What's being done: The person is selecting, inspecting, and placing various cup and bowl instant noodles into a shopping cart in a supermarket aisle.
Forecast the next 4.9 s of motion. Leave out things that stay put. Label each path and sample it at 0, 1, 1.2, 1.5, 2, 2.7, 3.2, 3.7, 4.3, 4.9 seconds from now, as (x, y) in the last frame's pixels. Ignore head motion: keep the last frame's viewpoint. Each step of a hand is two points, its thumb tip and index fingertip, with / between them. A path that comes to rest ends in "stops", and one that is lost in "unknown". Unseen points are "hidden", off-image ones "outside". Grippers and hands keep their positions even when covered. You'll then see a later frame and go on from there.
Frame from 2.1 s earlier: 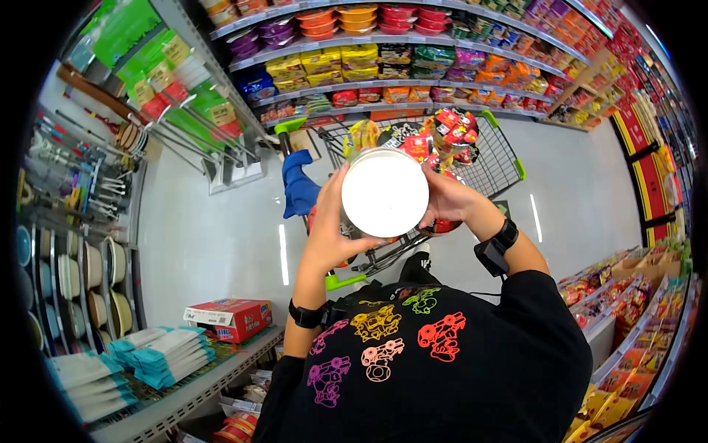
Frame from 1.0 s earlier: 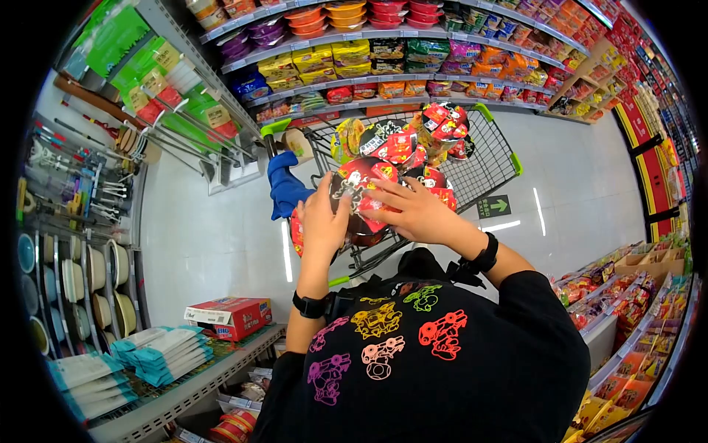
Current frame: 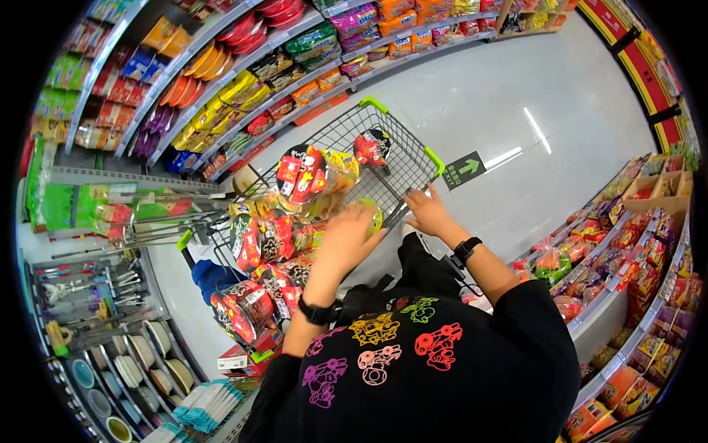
red and black noodle bowl: (372, 147) (372, 147) (372, 147) (372, 147) (361, 167) (361, 171) (367, 178) (369, 199) (365, 194) (245, 342)
left hand: (382, 231)/(375, 206) (386, 223)/(383, 221) (379, 225)/(380, 226) (369, 225)/(374, 226) (359, 204)/(364, 205) (365, 204)/(370, 203) (371, 202)/(376, 206) (365, 218)/(365, 219) (364, 228)/(336, 200) (261, 373)/(223, 283)
right hand: (405, 220)/(405, 197) (393, 257)/(393, 255) (388, 248)/(389, 248) (372, 193)/(376, 184) (363, 179)/(374, 159) (371, 179)/(384, 162) (379, 188)/(393, 184) (378, 198)/(388, 192) (410, 179)/(408, 154) (305, 341)/(315, 200)

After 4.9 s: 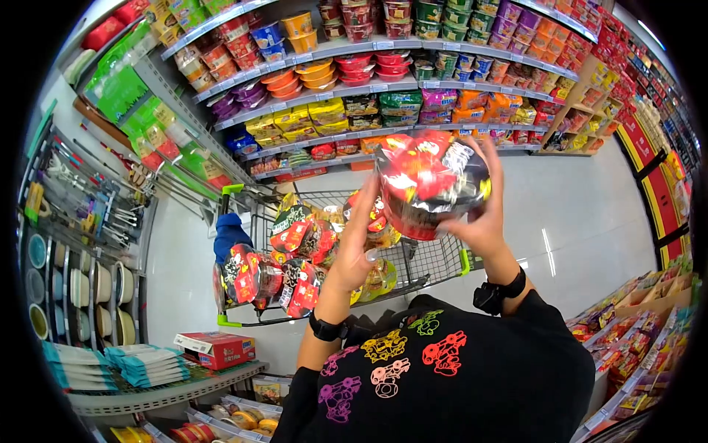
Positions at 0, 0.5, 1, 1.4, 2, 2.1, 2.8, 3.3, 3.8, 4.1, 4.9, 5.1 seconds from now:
red and black noodle bowl: (431, 183) (386, 204) (374, 228) (385, 247) (397, 236) (402, 234) (321, 256) (249, 298) (293, 290) (345, 321) (504, 415) (521, 408)
left hand: (377, 253)/(371, 181) (336, 203)/(359, 165) (324, 190)/(358, 172) (358, 202)/(391, 199) (366, 194)/(396, 181) (365, 194)/(395, 180) (271, 297)/(247, 250) (231, 361)/(202, 330) (319, 339)/(261, 350) (394, 348)/(342, 385) (549, 396)/(534, 429) (565, 389)/(548, 421)
right hand: (438, 224)/(485, 141) (426, 184)/(386, 201) (421, 227)/(388, 236) (419, 269)/(389, 253) (428, 254)/(398, 235) (429, 248)/(402, 234) (337, 232)/(322, 235) (273, 297)/(246, 266) (314, 259)/(296, 270) (343, 289)/(341, 313) (540, 400)/(513, 426) (553, 393)/(527, 422)

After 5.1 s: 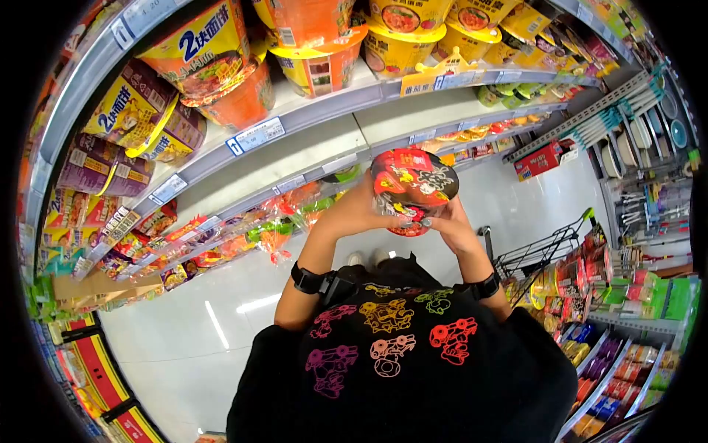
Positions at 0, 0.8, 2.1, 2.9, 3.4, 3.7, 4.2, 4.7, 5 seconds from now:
red and black noodle bowl: (413, 190) (444, 235) (301, 329) (307, 206) (266, 169) (261, 162) (253, 151) (253, 151) hidden
left hand: (403, 225)/(387, 168) (435, 261)/(429, 231) (288, 358)/(284, 331) (300, 244)/(293, 211) (251, 160)/(255, 161) (237, 171)/(245, 179) (242, 166)/(252, 167) (420, 356)/(424, 347) (433, 420)/(438, 414)
right hand: (424, 222)/(433, 175) (451, 260)/(462, 222) (310, 357)/(325, 308) (329, 230)/(328, 193) (270, 158)/(274, 150) (251, 159)/(257, 151) (272, 212)/(288, 186) (396, 393)/(403, 385) (386, 438)/(387, 434)

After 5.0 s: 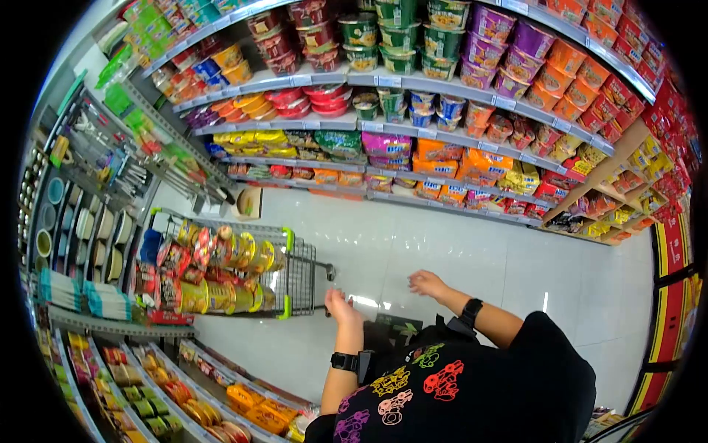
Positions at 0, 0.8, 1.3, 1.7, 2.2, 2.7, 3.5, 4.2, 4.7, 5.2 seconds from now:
left hand: (337, 291)/(332, 287) (311, 181)/(315, 183) (352, 117)/(352, 119) (366, 105)/(361, 101) (358, 102)/(363, 98) (356, 111)/(364, 109) unknown
right hand: (409, 282)/(407, 279) (340, 170)/(343, 159) (367, 112)/(372, 99) (375, 106)/(379, 92) unknown

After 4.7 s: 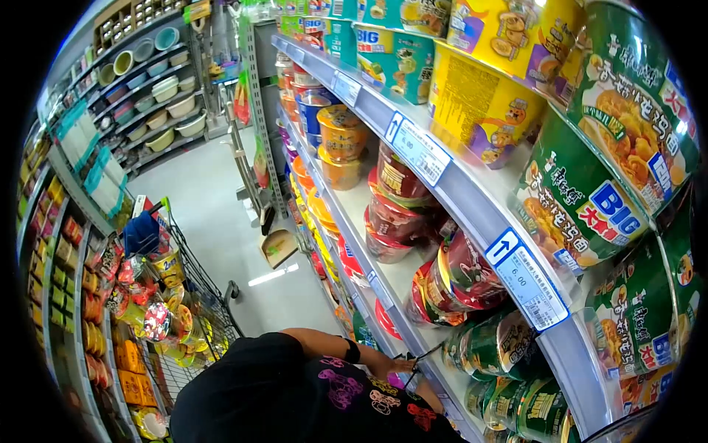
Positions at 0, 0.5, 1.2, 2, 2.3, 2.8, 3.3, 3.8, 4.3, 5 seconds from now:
left hand: (389, 387)/(415, 371) (388, 384)/(415, 371) (408, 368)/(415, 362) (418, 361)/(419, 350) (401, 381)/(396, 353) (396, 400)/(414, 361) (410, 365)/(412, 352) (405, 367)/(410, 353) outside unknown

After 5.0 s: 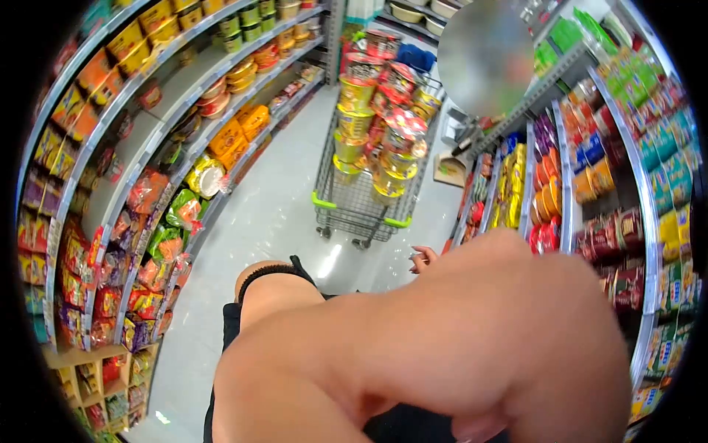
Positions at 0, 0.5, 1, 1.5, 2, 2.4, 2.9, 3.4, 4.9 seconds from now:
red and black noodle bowl: (361, 70) (361, 70) (361, 70) (361, 70) (361, 70) (361, 70) (361, 70) (361, 70) (364, 94)
wire shopping cart with green trim: (374, 144) (385, 134) (384, 132) (376, 141) (375, 137) (367, 141) (361, 151) (347, 146) (330, 111)
left hand: (442, 428)/(494, 391) (158, 140)/(213, 87) (325, 159)/(328, 166) (340, 159)/(336, 161) (331, 150)/(323, 156) (327, 161)/(319, 162) (328, 174)/(322, 181) (290, 113)/(293, 115) (307, 62)/(315, 61)
right hand: (413, 257)/(414, 249) (352, 219)/(356, 207) (328, 212)/(325, 210) (339, 202)/(343, 207) (337, 193)/(340, 196) (334, 208)/(343, 211) (363, 245)/(369, 240) (344, 192)/(359, 195) (307, 78)/(350, 62)

